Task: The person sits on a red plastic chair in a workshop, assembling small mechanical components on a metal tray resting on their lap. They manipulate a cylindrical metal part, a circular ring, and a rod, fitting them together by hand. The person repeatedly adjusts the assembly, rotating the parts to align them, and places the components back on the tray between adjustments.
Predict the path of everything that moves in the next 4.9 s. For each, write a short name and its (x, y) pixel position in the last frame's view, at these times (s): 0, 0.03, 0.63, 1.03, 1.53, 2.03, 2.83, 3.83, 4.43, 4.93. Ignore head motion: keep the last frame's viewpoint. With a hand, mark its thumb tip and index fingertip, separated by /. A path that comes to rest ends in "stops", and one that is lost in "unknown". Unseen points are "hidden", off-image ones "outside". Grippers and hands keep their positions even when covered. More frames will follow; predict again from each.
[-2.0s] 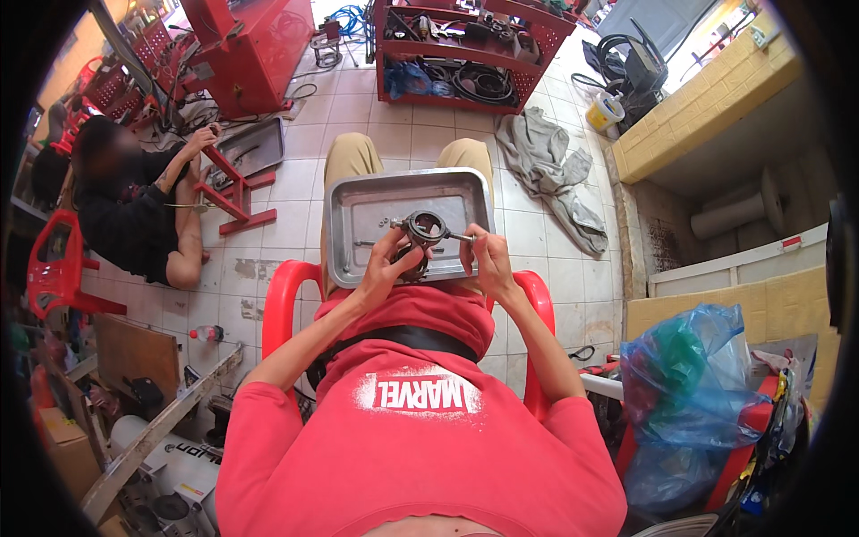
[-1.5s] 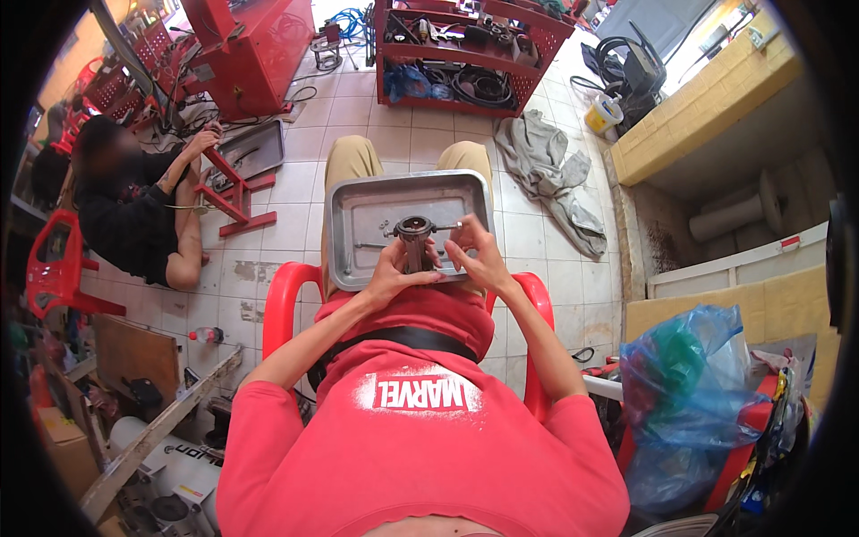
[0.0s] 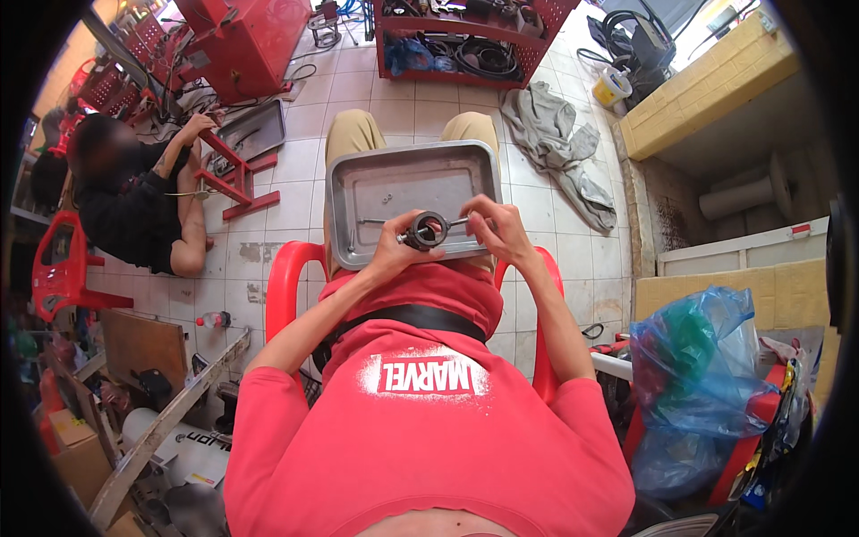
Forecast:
left hand: (443, 253)/(437, 229) (443, 253)/(436, 229) (442, 254)/(435, 232) (444, 254)/(436, 230) (445, 254)/(439, 227) (450, 258)/(443, 217) (452, 274)/(450, 226) (451, 275)/(453, 221) (451, 270)/(454, 228) (448, 265)/(442, 219)
right hand: (464, 218)/(465, 214) (463, 217)/(465, 213) (463, 218)/(464, 218) (464, 219)/(465, 216) (463, 224)/(462, 215) (478, 213)/(477, 207) (483, 225)/(489, 219) (477, 231)/(478, 219) (475, 220)/(478, 213) (466, 225)/(469, 219)

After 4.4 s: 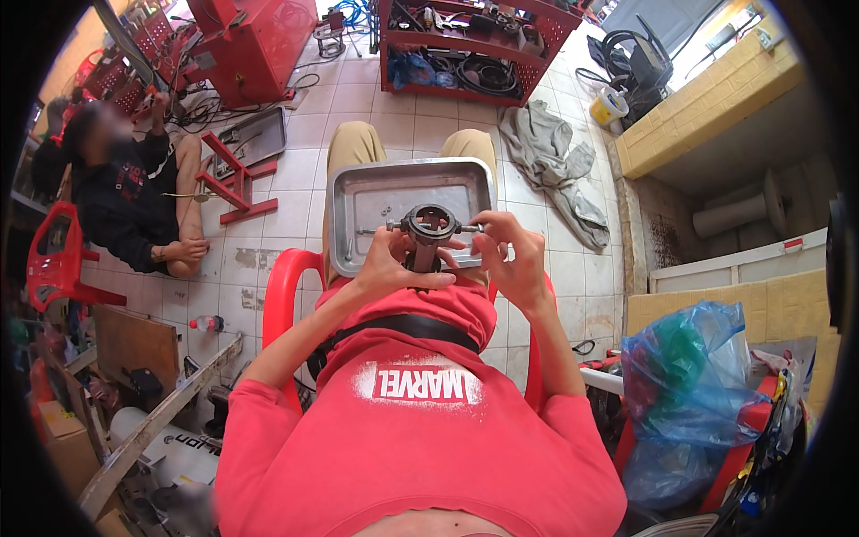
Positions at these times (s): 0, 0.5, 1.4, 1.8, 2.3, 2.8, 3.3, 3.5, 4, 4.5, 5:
cylindrical metal puller with ring and side bolts: (428, 238) (426, 242) (414, 239) (420, 246) (422, 248) (423, 254) (427, 248) (424, 234) (420, 233) (401, 224) (389, 217)
long threaded metal rod: (399, 235) (399, 235) (399, 235) (399, 235) (399, 235) (399, 235) (399, 235) (399, 235) (399, 235) (399, 235) (416, 248)
left hand: (449, 281)/(453, 240) (446, 276)/(441, 232) (437, 268)/(433, 231) (442, 276)/(440, 237) (441, 276)/(443, 238) (441, 277)/(446, 245) (440, 280)/(445, 243) (435, 265)/(435, 230) (428, 243)/(428, 224) (393, 208)/(413, 221) (378, 201)/(396, 216)
right hand: (474, 233)/(476, 227) (465, 238)/(467, 233) (450, 242)/(457, 232) (453, 244)/(459, 239) (455, 246)/(460, 246) (455, 259)/(458, 251) (458, 238)/(459, 245) (452, 224)/(449, 235) (456, 213)/(452, 235) (438, 241)/(441, 230) (431, 255)/(438, 247)

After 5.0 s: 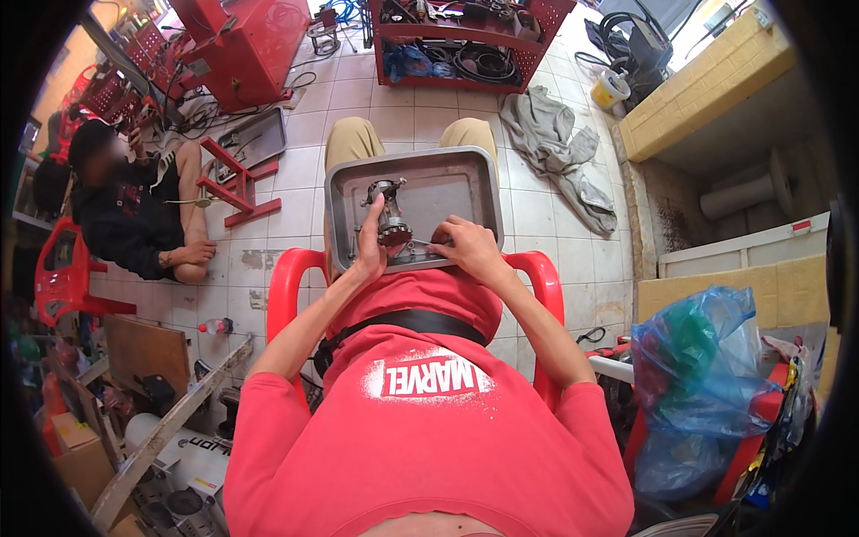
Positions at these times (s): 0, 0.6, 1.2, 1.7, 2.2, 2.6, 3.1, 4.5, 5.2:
cylindrical metal puller with ring and side bolts: (389, 212) (385, 212) (391, 214) (390, 212) (375, 207) (373, 206) (376, 205) (379, 209) (383, 209)
long threaded metal rod: (417, 242) (435, 218) (453, 216) (450, 217) (442, 211) (449, 210) (454, 210) (457, 217) (461, 223)
left hand: (376, 197)/(396, 210) (371, 194)/(398, 210) (371, 195)/(403, 215) (367, 195)/(407, 213) (353, 195)/(392, 193) (369, 201)/(389, 186) (377, 206)/(388, 184) (389, 211)/(394, 187) (392, 211)/(399, 189)
right hand: (433, 248)/(440, 240) (454, 212)/(464, 208) (472, 202)/(479, 195) (446, 227)/(444, 220) (464, 208)/(469, 208) (462, 211)/(469, 206) (459, 212)/(469, 212) (451, 214)/(459, 213) (444, 221)/(452, 218)

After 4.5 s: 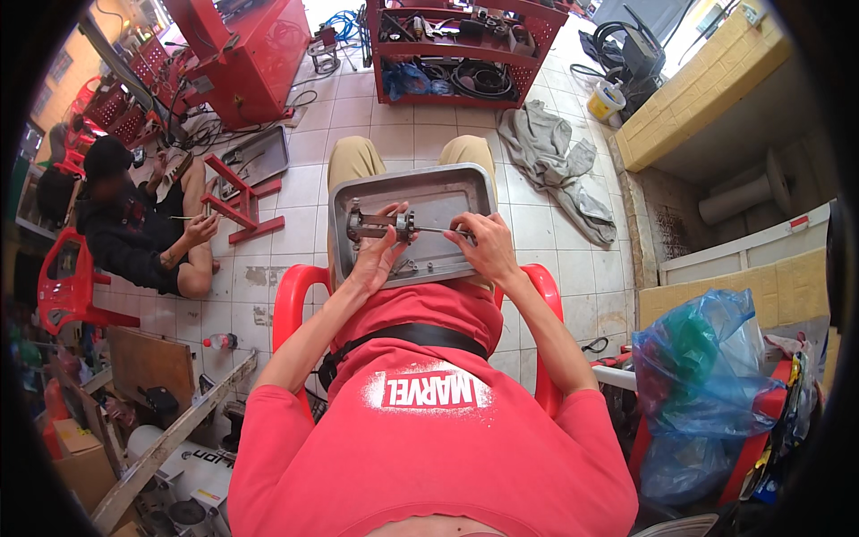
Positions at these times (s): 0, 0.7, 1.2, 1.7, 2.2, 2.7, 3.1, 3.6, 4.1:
cylindrical metal puller with ring and side bolts: (381, 226) (385, 226) (388, 223) (392, 229) (395, 229) (417, 212) (407, 228) (395, 253) (390, 251)
long threaded metal rod: (456, 232) (460, 238) (466, 238) (471, 239) (472, 245) (492, 235) (484, 235) (470, 235) (466, 240)
left hand: (391, 227)/(396, 204) (394, 227)/(400, 206) (407, 233)/(405, 206) (413, 244)/(408, 211) (418, 245)/(412, 217) (404, 238)/(409, 210) (410, 238)/(403, 220) (398, 275)/(383, 248) (390, 269)/(383, 236)
right hand: (451, 230)/(458, 229) (444, 237)/(452, 233) (444, 232)/(451, 230) (445, 235)/(448, 234) (441, 240)/(447, 238) (460, 227)/(464, 228) (451, 234)/(457, 232) (434, 244)/(440, 240) (437, 247)/(442, 240)

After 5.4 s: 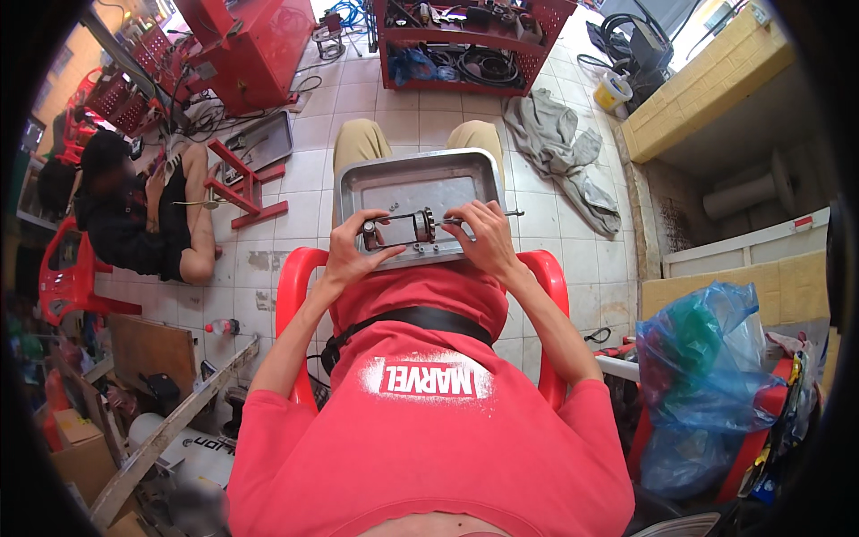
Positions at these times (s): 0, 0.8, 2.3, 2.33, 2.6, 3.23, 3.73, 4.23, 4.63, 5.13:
left hand: (400, 250)/(387, 216) (415, 243)/(402, 211) (413, 240)/(403, 207) (414, 241)/(404, 207) (415, 240)/(404, 207) (414, 243)/(404, 209) (414, 250)/(406, 217) stops

